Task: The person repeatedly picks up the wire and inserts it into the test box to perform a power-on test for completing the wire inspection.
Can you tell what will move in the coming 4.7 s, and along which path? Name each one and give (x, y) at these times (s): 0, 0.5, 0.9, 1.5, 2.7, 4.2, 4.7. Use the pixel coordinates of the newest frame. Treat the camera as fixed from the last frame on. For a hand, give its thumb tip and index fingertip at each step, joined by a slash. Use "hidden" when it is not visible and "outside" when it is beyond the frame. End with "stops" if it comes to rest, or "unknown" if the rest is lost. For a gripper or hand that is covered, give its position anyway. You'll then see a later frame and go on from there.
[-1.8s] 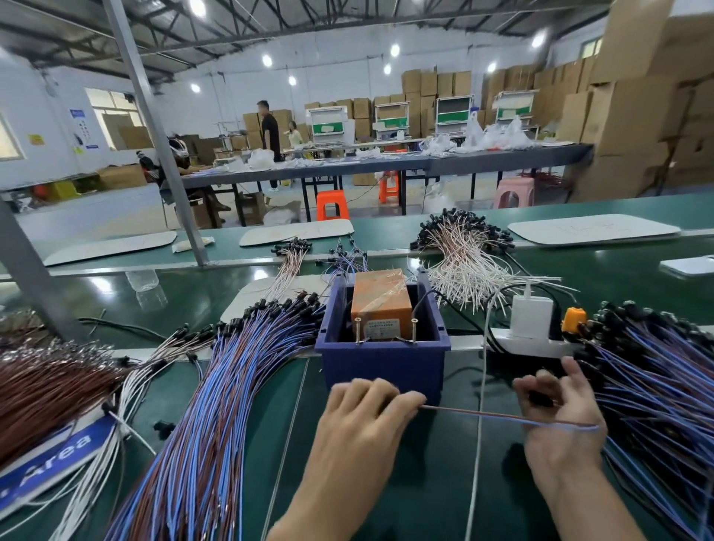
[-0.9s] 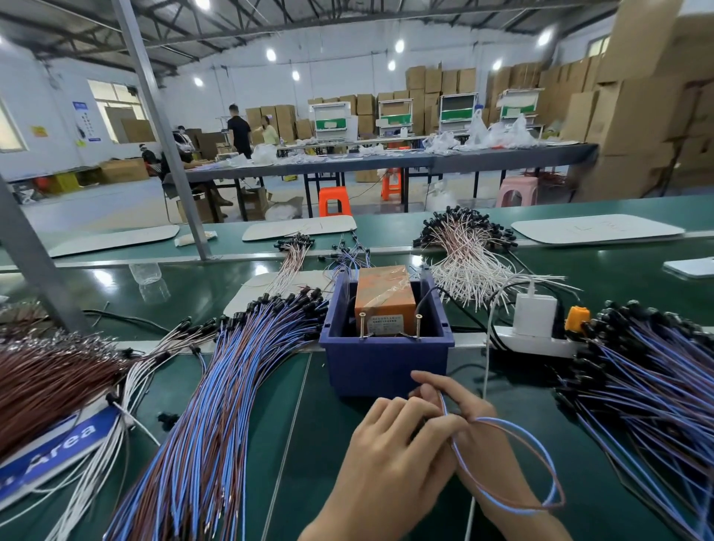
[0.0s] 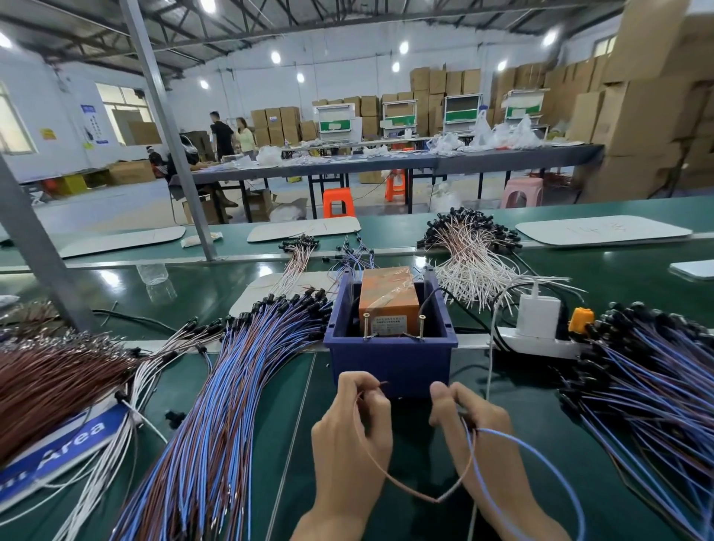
blue and brown wire with black lamp socket: (474, 437) (475, 431) (465, 425) (463, 436) (461, 451) (451, 446) (450, 445)
left hand: (379, 395)/(380, 396) (364, 377)/(374, 353) (382, 382)/(394, 379) (405, 391)/(418, 384) (394, 387)/(405, 396) (362, 343)/(357, 348) (364, 342)/(356, 348)
right hand: (438, 387)/(434, 418) (450, 383)/(453, 373) (434, 389)/(427, 388) (423, 395)/(424, 374) (410, 404)/(408, 398) (430, 349)/(434, 353) (431, 350)/(435, 353)

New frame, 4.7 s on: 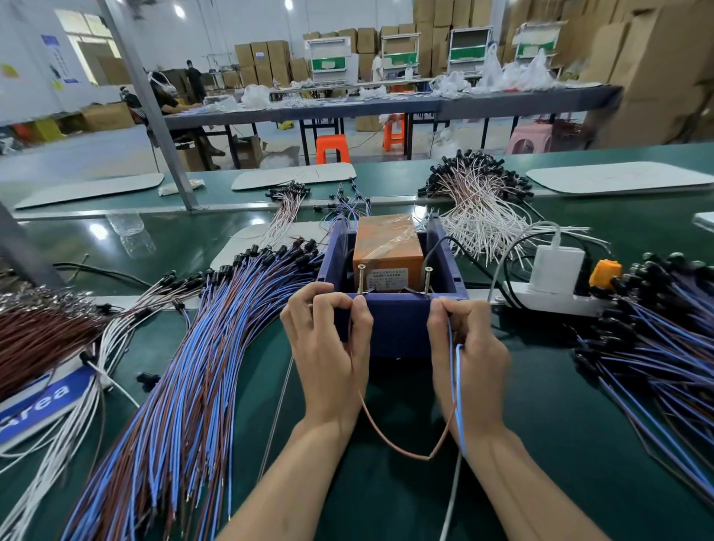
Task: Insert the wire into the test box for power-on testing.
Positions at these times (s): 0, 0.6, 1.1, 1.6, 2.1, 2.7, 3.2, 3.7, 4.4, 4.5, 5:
blue and brown wire with black lamp socket: (456, 415) (454, 415) (454, 415) (455, 415) (460, 420) (436, 410) (507, 419) (667, 220) outside outside hidden
left hand: (359, 299)/(349, 306) (359, 298)/(350, 305) (359, 297)/(350, 306) (355, 298)/(349, 307) (344, 321)/(341, 332) (283, 384)/(295, 362) (483, 366)/(492, 368) (679, 94)/(689, 99) outside outside (556, 351)/(582, 359)
right hand: (439, 308)/(442, 311) (438, 306)/(440, 312) (436, 307)/(439, 311) (436, 310)/(440, 312) (417, 347)/(427, 352) (480, 400)/(459, 328) (501, 369)/(502, 293) outside/(687, 154) outside outside (615, 378)/(590, 352)

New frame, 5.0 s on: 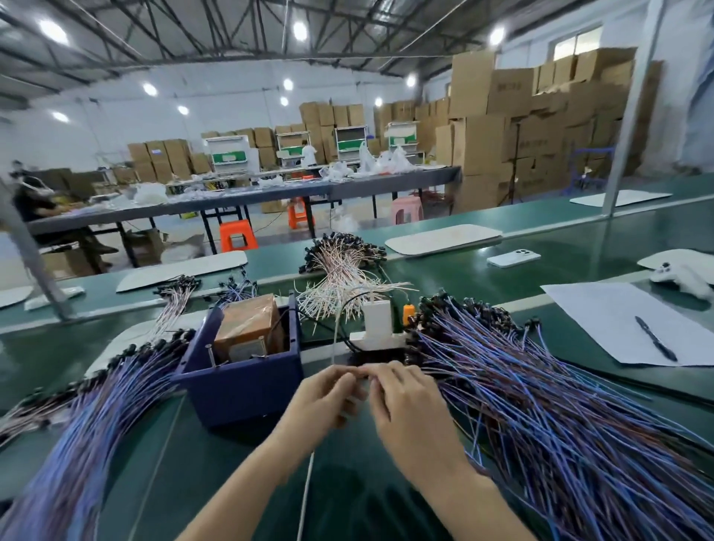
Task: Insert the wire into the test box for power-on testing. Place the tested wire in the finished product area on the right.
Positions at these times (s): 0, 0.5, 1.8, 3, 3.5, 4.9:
blue and brown wire with black lamp socket: hidden hidden hidden (306, 416) (343, 409) (324, 392)
left hand: (350, 376)/(366, 377) (210, 407)/(234, 409) (94, 389)/(98, 403) (303, 439)/(303, 435) (265, 430)/(274, 431) (262, 429)/(269, 425)
right hand: (370, 384)/(360, 371) (246, 423)/(237, 414) (263, 413)/(242, 418) (286, 372)/(301, 349) (396, 346)/(372, 367) (374, 351)/(356, 355)

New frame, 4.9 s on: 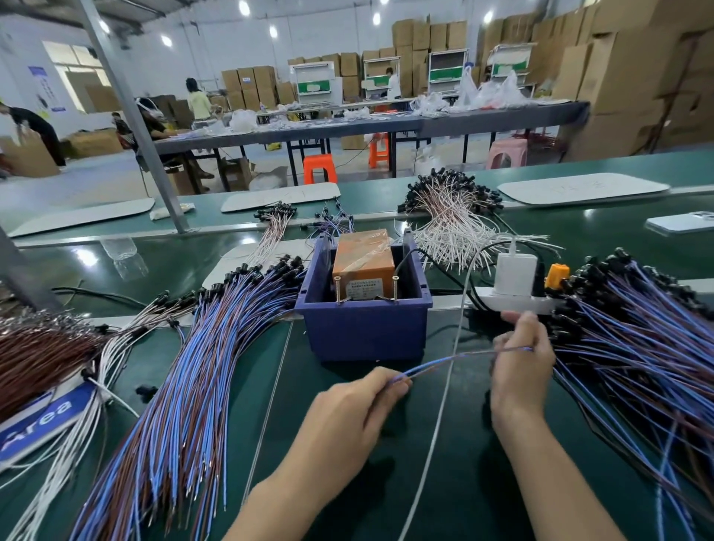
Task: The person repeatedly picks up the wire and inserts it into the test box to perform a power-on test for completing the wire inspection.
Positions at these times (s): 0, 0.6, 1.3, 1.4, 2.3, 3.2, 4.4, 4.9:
blue and brown wire with black lamp socket: (469, 355) (488, 368) (407, 465) (404, 463) (422, 443) (409, 453) stops
left hand: (403, 384)/(406, 379) (368, 358)/(368, 358) (370, 364)/(379, 349) (367, 366)/(378, 348) (317, 340)/(329, 317) (330, 332)/(340, 316) stops
right hand: (530, 316)/(503, 317) (458, 315)/(443, 305) (377, 365)/(365, 342) (376, 365)/(368, 338) (427, 330)/(411, 325) (404, 329)/(392, 327) stops

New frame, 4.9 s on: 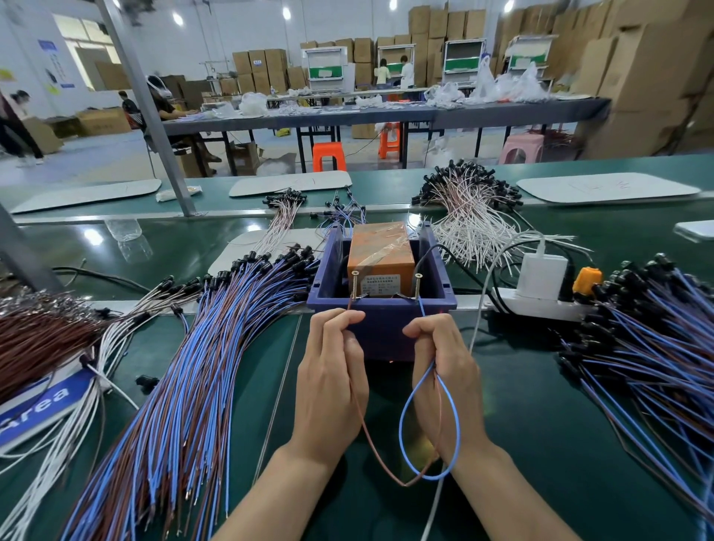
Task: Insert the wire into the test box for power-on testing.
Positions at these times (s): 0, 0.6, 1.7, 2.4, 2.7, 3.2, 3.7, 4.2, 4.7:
blue and brown wire with black lamp socket: (430, 471) (465, 453) (513, 397) (507, 397) (507, 395) (505, 393) (505, 393) (506, 401) (430, 481)
left hand: (348, 333)/(362, 315) (350, 343)/(357, 325) (356, 336)/(362, 312) (357, 338)/(366, 310) (355, 337)/(364, 309) (352, 335)/(360, 308) (354, 336)/(362, 309) (352, 339)/(362, 318) (318, 388)/(346, 343)
right hand: (425, 334)/(408, 332) (445, 336)/(430, 335) (436, 329)/(433, 315) (427, 330)/(423, 318) (427, 330)/(422, 317) (426, 331)/(422, 316) (425, 331)/(422, 315) (419, 336)/(417, 328) (435, 371)/(412, 346)

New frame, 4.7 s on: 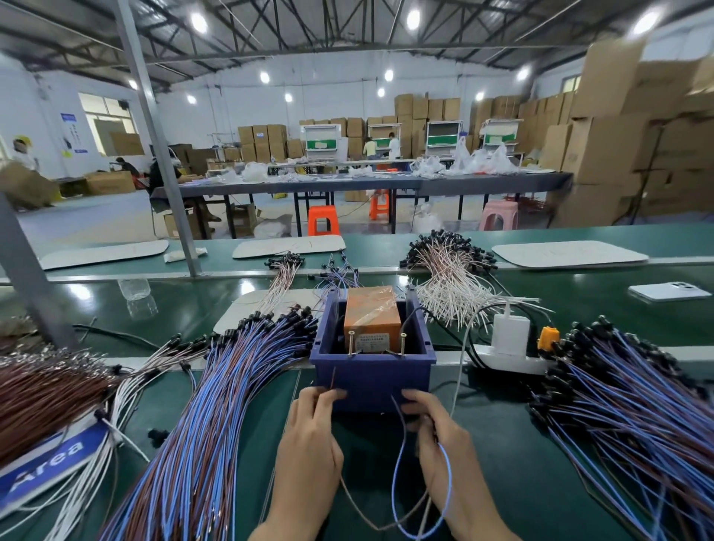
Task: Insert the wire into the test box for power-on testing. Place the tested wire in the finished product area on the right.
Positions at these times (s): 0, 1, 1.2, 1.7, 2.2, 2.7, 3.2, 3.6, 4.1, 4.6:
blue and brown wire with black lamp socket: (418, 524) (621, 267) (670, 304) (693, 363) hidden hidden hidden hidden hidden hidden
left hand: (317, 437)/(343, 395) (632, 267)/(645, 263) (637, 206)/(640, 200) (606, 310)/(615, 322) (530, 377)/(533, 387) (293, 384)/(285, 405) (217, 360)/(212, 379) (194, 371)/(191, 378) (204, 379)/(196, 389) (189, 382)/(188, 392)
right hand: (420, 419)/(400, 396) (630, 220)/outside (678, 269)/(612, 277) outside (588, 403)/(575, 374) (390, 416)/(374, 412) (399, 415)/(379, 415) stops

